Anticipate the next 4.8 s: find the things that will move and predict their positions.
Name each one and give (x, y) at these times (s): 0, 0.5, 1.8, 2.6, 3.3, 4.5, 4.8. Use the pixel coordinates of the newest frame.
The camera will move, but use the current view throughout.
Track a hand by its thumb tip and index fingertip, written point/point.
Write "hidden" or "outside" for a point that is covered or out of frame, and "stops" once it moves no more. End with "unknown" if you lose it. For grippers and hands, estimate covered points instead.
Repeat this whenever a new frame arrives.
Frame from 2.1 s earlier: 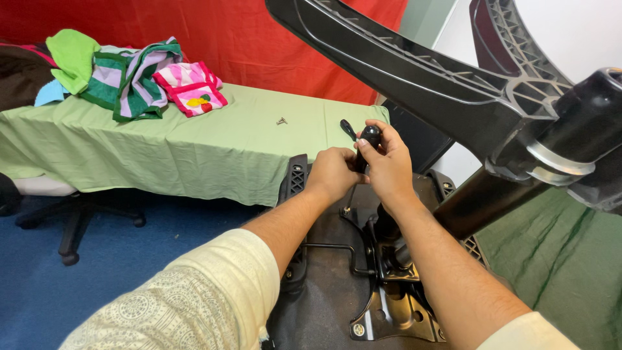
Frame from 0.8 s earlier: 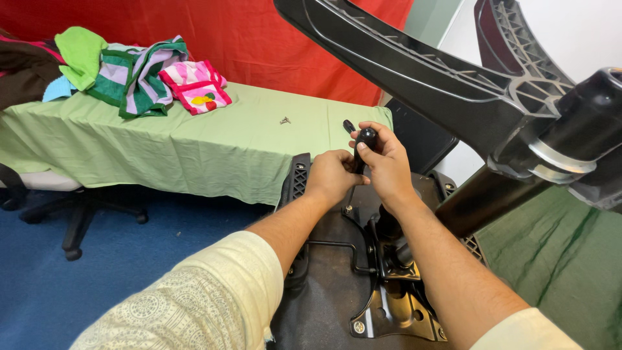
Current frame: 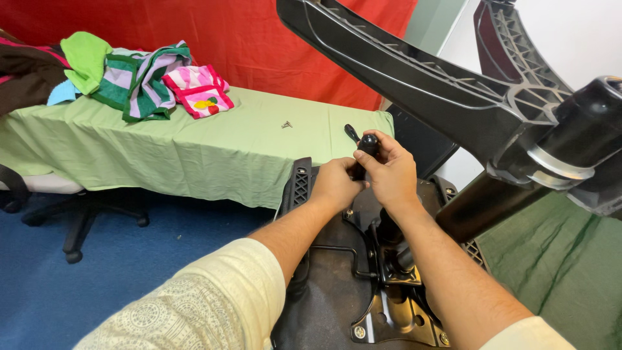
large black-handled screwdriver: (360, 167) (361, 169) (377, 166) (367, 169) (371, 167) stops
left hand: (367, 186)/(362, 173) (368, 187)/(361, 180) (381, 181)/(376, 170) (377, 186)/(371, 176) (373, 177)/(375, 173) (377, 183)/(378, 177) (381, 177)/(374, 167)
right hand: (357, 153)/(363, 136) (360, 152)/(360, 135) (378, 148)/(382, 137) (364, 153)/(361, 139) (369, 146)/(378, 135) (370, 147)/(379, 130) (367, 148)/(378, 135)

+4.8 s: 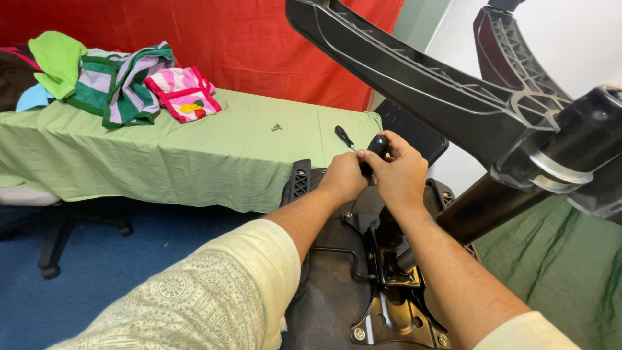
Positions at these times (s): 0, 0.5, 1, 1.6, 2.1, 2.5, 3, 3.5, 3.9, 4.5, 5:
left hand: (375, 179)/(367, 170) (369, 176)/(366, 171) (371, 180)/(372, 175) (372, 188)/(368, 175) (370, 184)/(360, 174) (370, 182)/(365, 172) (362, 187)/(366, 181) (369, 189)/(364, 179) (370, 186)/(364, 174) (370, 182)/(363, 174) (369, 178)/(373, 171)
right hand: (361, 152)/(371, 139) (366, 149)/(377, 121) (367, 156)/(379, 144) (366, 149)/(378, 136) (365, 149)/(368, 129) (362, 153)/(368, 131) (357, 155)/(362, 128) (357, 161)/(363, 131) (359, 157)/(364, 129) (356, 156)/(360, 131) (369, 154)/(382, 133)

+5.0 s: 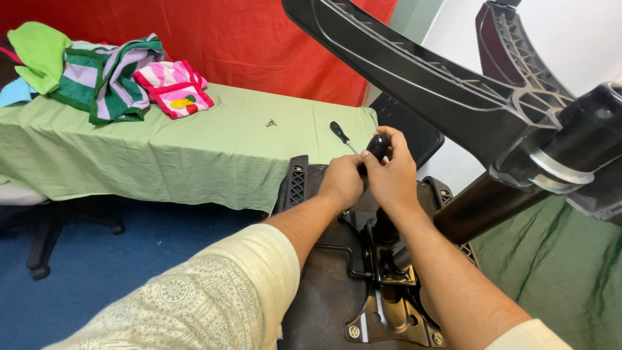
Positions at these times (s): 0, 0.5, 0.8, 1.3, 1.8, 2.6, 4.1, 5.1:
left hand: (365, 176)/(369, 169) (371, 188)/(378, 173) (373, 177)/(370, 165) (372, 180)/(373, 165) (370, 176)/(368, 167) (373, 179)/(365, 172) (375, 185)/(373, 170) (372, 172)/(366, 167)
right hand: (365, 152)/(379, 130) (363, 155)/(377, 135) (364, 155)/(385, 146) (363, 154)/(373, 136) (364, 149)/(379, 137) stops

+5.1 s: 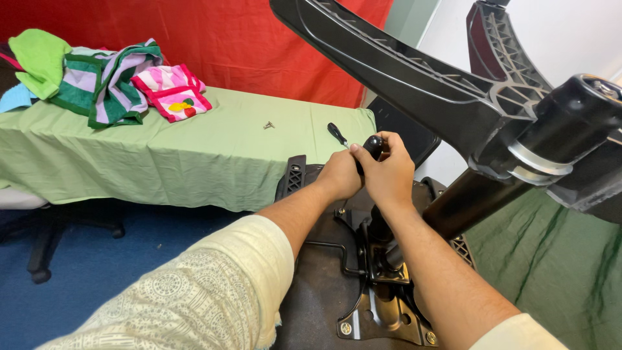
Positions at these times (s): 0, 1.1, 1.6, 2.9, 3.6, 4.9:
right hand: (355, 147)/(373, 140) (362, 148)/(369, 126) (352, 154)/(356, 135) (358, 151)/(366, 134) (356, 149)/(369, 133) (358, 150)/(374, 142)

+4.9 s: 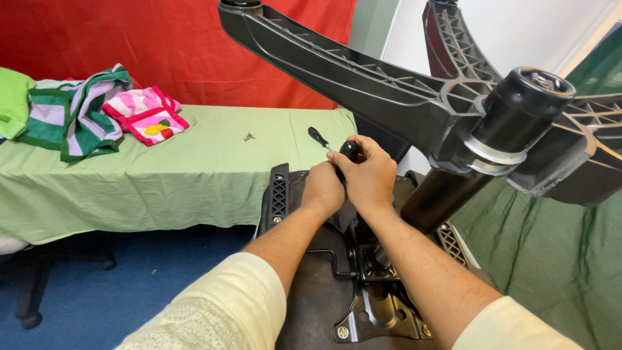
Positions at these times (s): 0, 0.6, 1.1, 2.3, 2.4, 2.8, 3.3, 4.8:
left hand: (344, 173)/(344, 174) (346, 178)/(347, 168) (345, 180)/(343, 173) (341, 187)/(334, 177) (341, 188)/(335, 178) (341, 190)/(337, 177) (342, 187)/(337, 178) (344, 185)/(340, 173)
right hand: (334, 155)/(348, 145) (335, 157)/(344, 138) (342, 144)/(351, 128) (331, 160)/(337, 142) (330, 158)/(336, 141) (334, 157)/(340, 139) (330, 157)/(339, 129) (328, 156)/(336, 139)

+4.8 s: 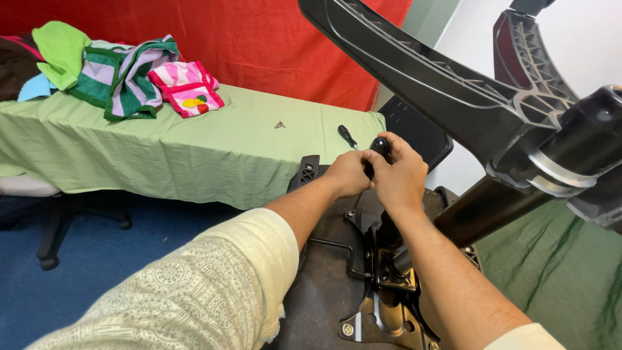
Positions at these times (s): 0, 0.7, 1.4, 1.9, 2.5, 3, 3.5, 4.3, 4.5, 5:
left hand: (375, 183)/(373, 171) (374, 184)/(368, 170) (370, 172)/(371, 168) (374, 177)/(371, 169) (374, 186)/(373, 177) (376, 169)/(373, 169) (378, 181)/(378, 169) (377, 175)/(377, 169) (376, 181)/(371, 169) (379, 176)/(379, 171)
right hand: (368, 151)/(379, 135) (367, 152)/(375, 134) (369, 151)/(377, 135) (371, 151)/(385, 127) (368, 152)/(377, 139) (370, 148)/(385, 142) (373, 148)/(377, 137) (368, 154)/(377, 140) (368, 153)/(380, 138) (374, 149)/(388, 124)

